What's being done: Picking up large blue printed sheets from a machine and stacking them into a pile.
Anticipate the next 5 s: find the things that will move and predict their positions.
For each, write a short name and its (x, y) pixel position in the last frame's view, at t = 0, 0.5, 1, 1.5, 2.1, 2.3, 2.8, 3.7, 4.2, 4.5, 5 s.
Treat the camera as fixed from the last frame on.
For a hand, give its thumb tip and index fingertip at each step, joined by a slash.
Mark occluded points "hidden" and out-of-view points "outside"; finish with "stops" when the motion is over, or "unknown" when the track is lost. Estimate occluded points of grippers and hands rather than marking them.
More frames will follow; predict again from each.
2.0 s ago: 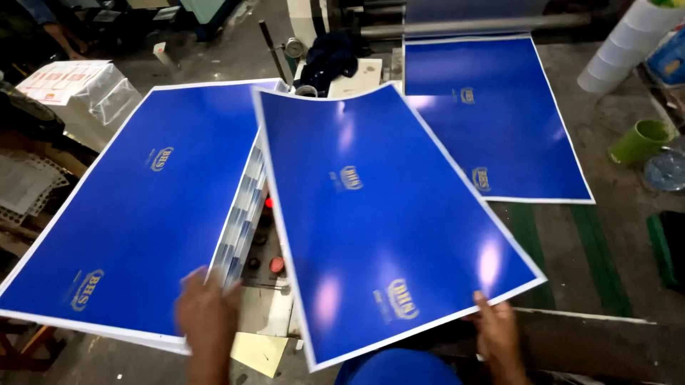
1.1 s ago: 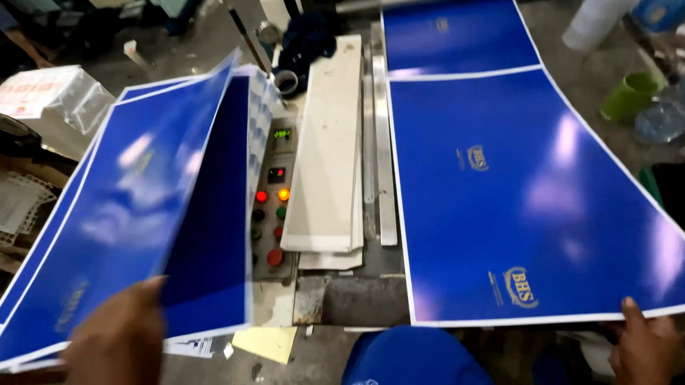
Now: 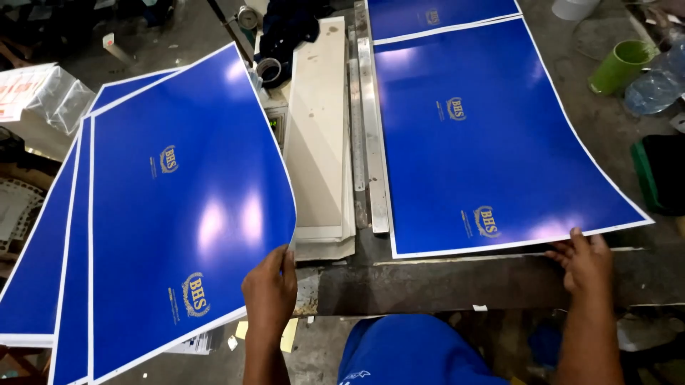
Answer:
blue BHS printed sheet: (487, 134) (375, 25) (375, 25) (375, 25) (375, 25) (375, 25) (375, 25) (375, 25) (375, 25) hidden hidden
blue BHS printed sheet: (187, 209) (254, 214) (316, 198) (443, 171) (482, 194) (495, 194) (480, 181) (423, 100) stops
blue BHS printed sheet: hidden (107, 239) (107, 239) (107, 239) (94, 245) (110, 234) (129, 217) (93, 237) (85, 229) (51, 245) (309, 208)
left hand: (290, 251)/(288, 248) (379, 243)/(377, 232) (376, 264)/(368, 243) (265, 307)/(243, 275) (213, 274)/(207, 273) (201, 259)/(187, 267) (230, 265)/(222, 267) (194, 272)/(191, 270) (83, 271)/(96, 284) (259, 268)/(256, 269) (356, 295)/(353, 282)
right hand: (573, 231)/(578, 225) (430, 272)/(427, 248) (455, 260)/(453, 259) (576, 247)/(575, 245) (611, 274)/(617, 260) (626, 283)/(626, 277) (589, 273)/(591, 266) (535, 240)/(535, 228) (496, 247)/(492, 233) (418, 251)/(411, 234) (461, 254)/(462, 242)

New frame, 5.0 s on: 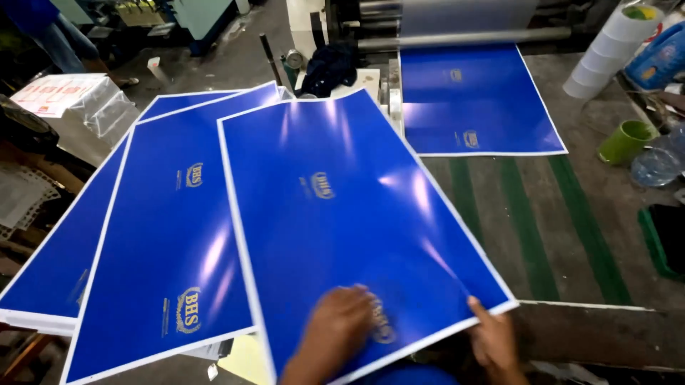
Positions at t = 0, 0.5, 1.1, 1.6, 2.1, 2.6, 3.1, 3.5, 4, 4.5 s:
blue BHS printed sheet: (348, 225) (504, 215) (503, 206) (456, 103) stops
blue BHS printed sheet: (177, 225) (192, 212) (209, 216) (190, 192) (286, 235) (367, 207) (491, 220) (519, 239) (508, 234) (486, 191)
blue BHS printed sheet: hidden hidden (195, 222) (195, 222) (195, 222) (195, 222) (195, 222) (219, 205) (226, 205) (219, 212)
left hand: (373, 320)/(372, 307) (268, 304)/(261, 281) (239, 286)/(237, 284) (215, 275)/(217, 279) (409, 319)/(404, 294) (307, 317)/(299, 272) (281, 333)/(268, 282) (251, 278)/(251, 273) (254, 267)/(249, 269) (266, 270)/(265, 269)
right hand: (472, 301)/(474, 290) (621, 335)/(621, 329) (623, 321)/(629, 317) (570, 275)/(588, 269) (412, 289)/(399, 289) (495, 273)/(496, 266) (627, 319)/(629, 305) (672, 368)/(660, 362) (636, 360)/(639, 350) (591, 310)/(599, 302)

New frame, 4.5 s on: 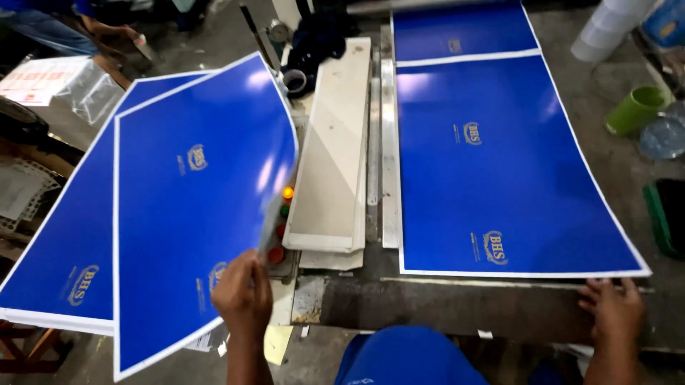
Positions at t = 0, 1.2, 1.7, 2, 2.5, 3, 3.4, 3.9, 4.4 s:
blue BHS printed sheet: (492, 160) (471, 36) (471, 36) (471, 36) (471, 36) (471, 36) (471, 36) (471, 36) hidden
blue BHS printed sheet: (198, 203) hidden hidden hidden (538, 201) (535, 176) (473, 37) stops
blue BHS printed sheet: hidden (149, 199) (141, 197) (148, 191) (178, 188) (218, 197) (245, 204) (319, 205) (433, 185)
left hand: (261, 256)/(260, 255) (216, 292)/(180, 288) (169, 305)/(170, 307) (144, 302)/(143, 305) (222, 261)/(214, 266) (289, 253)/(286, 248) (355, 260)/(352, 247) (422, 278)/(412, 248) (225, 298)/(183, 296)

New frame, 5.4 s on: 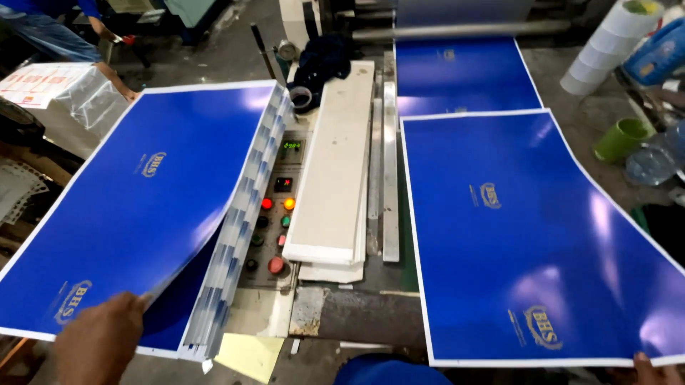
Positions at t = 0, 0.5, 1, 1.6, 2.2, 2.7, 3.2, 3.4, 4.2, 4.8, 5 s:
blue BHS printed sheet: (524, 235) (526, 226) (510, 180) (492, 68) stops
blue BHS printed sheet: (144, 203) (252, 205) (263, 226) (315, 232) (345, 213) (444, 176) (512, 216) (522, 221) (503, 181) (509, 73) (509, 73)
blue BHS printed sheet: hidden hidden hidden (132, 225) (132, 225) (137, 216) (143, 208) (177, 209) (185, 205) (286, 208) (319, 212)
left hand: (143, 310)/(137, 322) (223, 281)/(218, 286) (288, 265)/(286, 259) (427, 271)/(422, 256) (249, 317)/(212, 302) unknown
right hand: (636, 347)/(641, 332) (608, 344)/(608, 338) (571, 293)/(565, 287) (410, 316)/(406, 302) (459, 265)/(454, 259) (539, 253)/(537, 247) (621, 319)/(626, 305) (632, 339)/(632, 332) (570, 277)/(567, 273) (398, 293)/(394, 279) (426, 277)/(422, 275)

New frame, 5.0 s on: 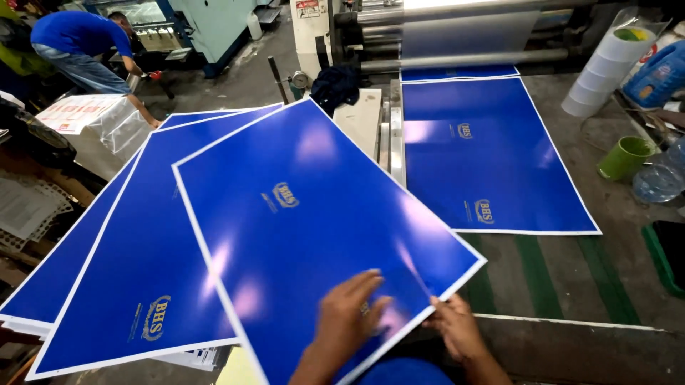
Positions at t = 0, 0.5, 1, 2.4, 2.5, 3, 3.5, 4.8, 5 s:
blue BHS printed sheet: (321, 230) (440, 224) (511, 253) (495, 192) stops
blue BHS printed sheet: (144, 246) (144, 246) (196, 231) (217, 214) (251, 201) (327, 242) (454, 235) (528, 257) (524, 249)
blue BHS printed sheet: hidden hidden hidden (165, 249) (165, 249) (165, 249) (165, 249) (255, 202) (266, 206)
left hand: (384, 299)/(376, 281) (255, 344)/(235, 302) (209, 290)/(199, 296) (213, 301)/(219, 323) (283, 301)/(281, 309) (425, 321)/(422, 311) (301, 332)/(288, 279) (195, 278)/(198, 277) (228, 286)/(224, 286)
right hand: (430, 301)/(425, 300) (547, 308)/(551, 299) (638, 368)/(641, 356) (579, 329)/(590, 321) (548, 326)/(558, 316) (412, 331)/(409, 315) (524, 320)/(534, 311) (630, 374)/(643, 363) (623, 373)/(633, 361)

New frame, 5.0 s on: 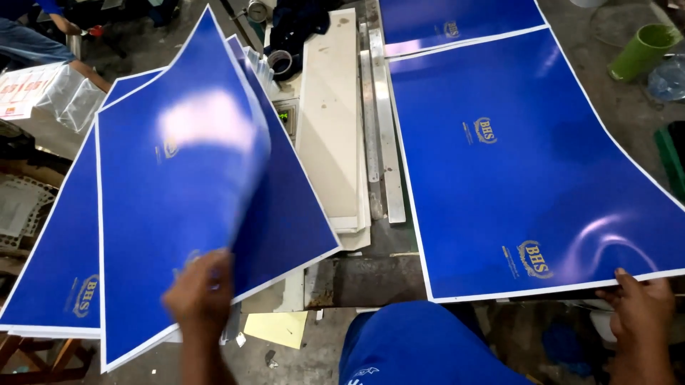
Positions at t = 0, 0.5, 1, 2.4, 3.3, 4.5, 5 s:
blue BHS printed sheet: (519, 166) (496, 127) (429, 24) (429, 24) (429, 24) (429, 24) hidden
blue BHS printed sheet: (177, 187) (152, 204) (275, 193) (522, 167) (505, 156) (475, 74) (475, 74)
blue BHS printed sheet: (284, 214) (284, 214) (284, 214) (174, 209) (194, 210) (398, 172) (467, 148)
left hand: (210, 257)/(206, 257) (217, 251)/(218, 252) (403, 256)/(395, 244) (263, 252)/(260, 249) (270, 254)/(270, 250) (359, 268)/(355, 260) (186, 316)/(161, 327)
right hand: (616, 271)/(627, 257) (578, 211)/(582, 204) (429, 252)/(421, 232) (663, 283)/(669, 269) (617, 272)/(623, 258) (496, 256)/(494, 249) (565, 238)/(564, 224)

